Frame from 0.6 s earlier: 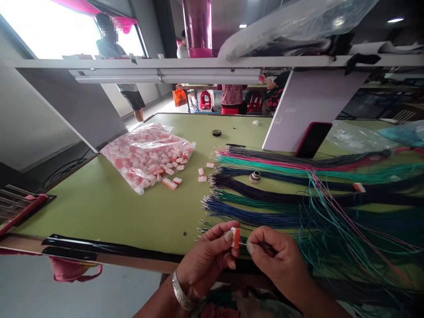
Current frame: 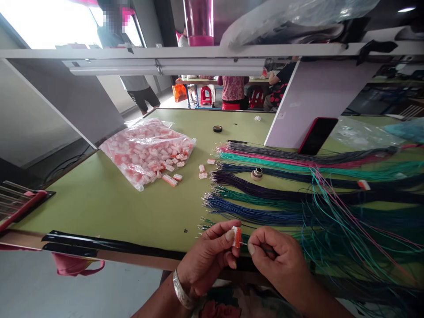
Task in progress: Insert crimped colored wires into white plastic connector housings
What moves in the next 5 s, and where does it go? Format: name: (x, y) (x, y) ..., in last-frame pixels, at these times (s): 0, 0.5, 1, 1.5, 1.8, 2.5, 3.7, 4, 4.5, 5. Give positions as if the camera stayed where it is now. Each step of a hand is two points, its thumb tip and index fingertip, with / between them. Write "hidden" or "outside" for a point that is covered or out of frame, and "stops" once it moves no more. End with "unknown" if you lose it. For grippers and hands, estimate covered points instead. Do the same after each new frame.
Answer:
white and orange connector housing: (237, 237) (236, 237) (237, 239) (236, 241) (225, 237) (226, 238) (234, 239) (233, 238) (235, 240) (236, 243)
blue crimped wire: hidden hidden hidden hidden hidden (252, 218) (244, 244) (242, 244) (241, 244) (241, 249)
left hand: (236, 234)/(240, 225) (239, 235)/(239, 226) (240, 238)/(240, 231) (240, 239)/(239, 234) (227, 234)/(228, 228) (227, 234)/(229, 228) (234, 236)/(237, 229) (235, 236)/(236, 229) (238, 239)/(237, 236) (239, 241)/(239, 239)
right hand: (254, 245)/(254, 256) (252, 246)/(254, 258) (248, 246)/(250, 261) (244, 251)/(247, 263) (251, 227)/(249, 226) (256, 218)/(257, 225) (249, 246)/(251, 254) (246, 243)/(250, 252) (241, 241)/(245, 256) (240, 249)/(246, 262)

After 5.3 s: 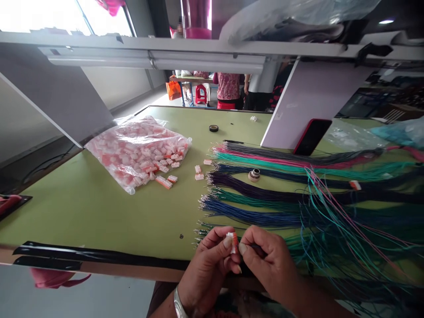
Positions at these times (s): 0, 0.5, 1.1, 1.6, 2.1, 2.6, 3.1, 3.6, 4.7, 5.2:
white and orange connector housing: (232, 242) (225, 232) (227, 233) (227, 233) (227, 233) (227, 234) (226, 235) (230, 238) (231, 239) (236, 242)
blue crimped wire: (240, 248) (248, 236) (249, 234) (252, 235) (251, 236) (252, 235) (250, 236) hidden hidden hidden
green crimped wire: hidden hidden (251, 200) (275, 201) (275, 205) (276, 196) (269, 205) (246, 228) (244, 238) (246, 242)
left hand: (233, 237)/(233, 233) (226, 228)/(228, 224) (228, 229)/(229, 224) (227, 229)/(229, 223) (228, 231)/(229, 225) (228, 230)/(229, 225) (227, 230)/(228, 224) (232, 236)/(233, 228) (235, 237)/(234, 231) (239, 240)/(238, 235)
right hand: (240, 246)/(246, 261) (251, 202)/(251, 205) (255, 202)/(251, 202) (280, 200)/(279, 203) (284, 209)/(280, 209) (279, 190)/(279, 199) (274, 203)/(272, 208) (249, 227)/(251, 236) (248, 240)/(254, 250) (249, 240)/(253, 255)

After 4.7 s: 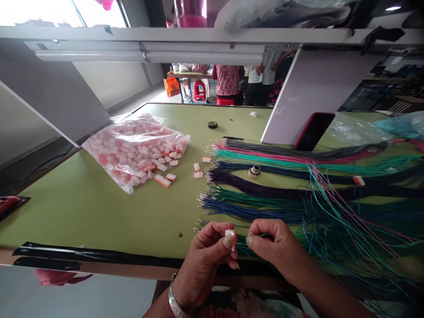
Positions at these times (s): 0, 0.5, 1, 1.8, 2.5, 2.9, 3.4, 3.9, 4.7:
white and orange connector housing: (231, 238) (235, 241) (234, 241) (236, 246) (234, 245) (228, 235) (225, 225) (224, 224) (229, 226)
green crimped wire: (244, 237) (245, 241) (244, 247) (243, 251) (242, 250) (238, 238) hidden hidden hidden
dark purple crimped wire: hidden hidden hidden hidden hidden hidden (246, 190) (248, 183) (244, 219)
left hand: (234, 236)/(233, 230) (238, 239)/(237, 234) (238, 241)/(236, 235) (240, 244)/(238, 242) (238, 245)/(236, 241) (231, 232)/(231, 227) (227, 220)/(228, 218) (226, 221)/(227, 218) (231, 224)/(234, 217)
right hand: (248, 239)/(254, 249) (249, 239)/(253, 254) (251, 246)/(256, 259) (247, 248)/(250, 262) (247, 249)/(250, 266) (245, 236)/(249, 249) (249, 191)/(250, 196) (252, 183)/(254, 187) (250, 226)/(245, 224)

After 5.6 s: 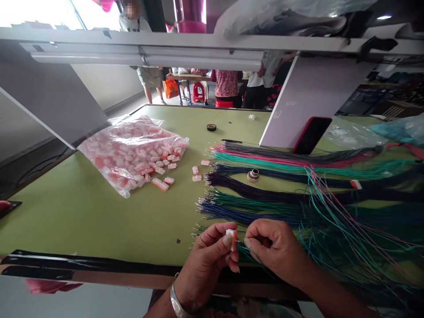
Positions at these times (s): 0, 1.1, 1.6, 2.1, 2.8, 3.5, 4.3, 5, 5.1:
white and orange connector housing: (232, 238) (237, 240) (238, 242) (242, 246) (227, 209) (225, 202) (228, 205) (232, 208) (233, 209)
dark purple crimped wire: (242, 241) (246, 241) (247, 241) (249, 247) hidden hidden hidden hidden hidden
dark navy crimped wire: hidden hidden hidden hidden (265, 173) (260, 164) (246, 193) (241, 205) (241, 206)
left hand: (234, 236)/(236, 227) (241, 240)/(242, 233) (242, 240)/(243, 236) (246, 244)/(247, 240) (230, 206)/(232, 202) (227, 198)/(229, 197) (230, 202)/(233, 198) (234, 206)/(237, 201) (235, 206)/(237, 201)
right hand: (248, 240)/(253, 251) (247, 238)/(256, 249) (249, 239)/(256, 253) (249, 243)/(258, 258) (270, 174)/(269, 178) (260, 165)/(262, 167) (250, 198)/(241, 193) (246, 206)/(250, 213) (246, 206)/(250, 213)

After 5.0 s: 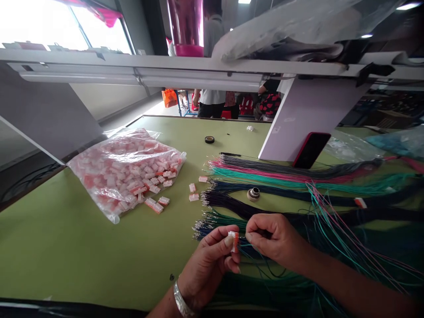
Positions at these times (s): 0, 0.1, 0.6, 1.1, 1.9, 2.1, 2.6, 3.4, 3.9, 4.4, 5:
white and orange connector housing: (234, 240) (235, 241) (239, 244) (242, 238) (236, 206) (232, 206) (231, 209) (230, 210) (231, 210) (233, 212) (236, 215)
dark navy crimped wire: (244, 236) (244, 237) (246, 242) (250, 237) (272, 203) (276, 196) (271, 196) (270, 198) (273, 198) hidden hidden
teal crimped wire: hidden hidden hidden hidden hidden hidden (240, 178) (246, 178) (251, 171) (242, 197) (249, 211)
left hand: (236, 239)/(238, 230) (237, 240)/(239, 231) (244, 240)/(243, 236) (248, 235)/(249, 233) (240, 203)/(240, 199) (236, 203)/(236, 200) (234, 205)/(235, 202) (234, 206)/(234, 203) (235, 207)/(235, 203) (236, 208)/(237, 204) (238, 212)/(240, 207)
right hand: (249, 236)/(254, 246) (249, 236)/(254, 246) (253, 245)/(257, 252) (252, 234)/(258, 244) (257, 176)/(255, 179) (247, 176)/(249, 176) (241, 180)/(240, 175) (246, 182)/(245, 177) (252, 172)/(256, 177) (245, 197)/(244, 200) (254, 208)/(256, 216)

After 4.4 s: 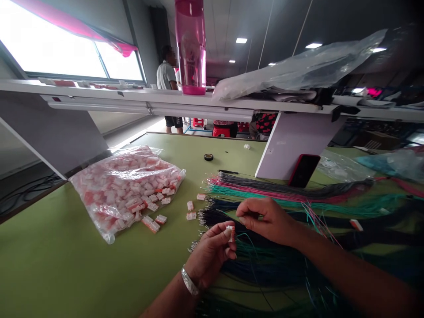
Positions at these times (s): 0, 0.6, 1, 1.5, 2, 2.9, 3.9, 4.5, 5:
white and orange connector housing: (231, 233) (233, 237) (235, 239) (235, 238) (235, 239) (236, 240) (237, 242) stops
teal crimped wire: (238, 218) (245, 233) (245, 237) (245, 238) (246, 237) (247, 235) (248, 238) stops
left hand: (233, 230)/(234, 225) (235, 233)/(237, 228) (236, 235)/(238, 229) (237, 236)/(239, 230) (237, 236)/(239, 230) (238, 237)/(240, 232) (241, 238)/(243, 235) stops
right hand: (241, 218)/(240, 222) (250, 230)/(253, 238) (250, 235)/(252, 242) (250, 236)/(252, 245) (252, 235)/(253, 244) (254, 234)/(255, 243) (249, 236)/(252, 243) (245, 239)/(249, 246) (246, 240)/(249, 248)

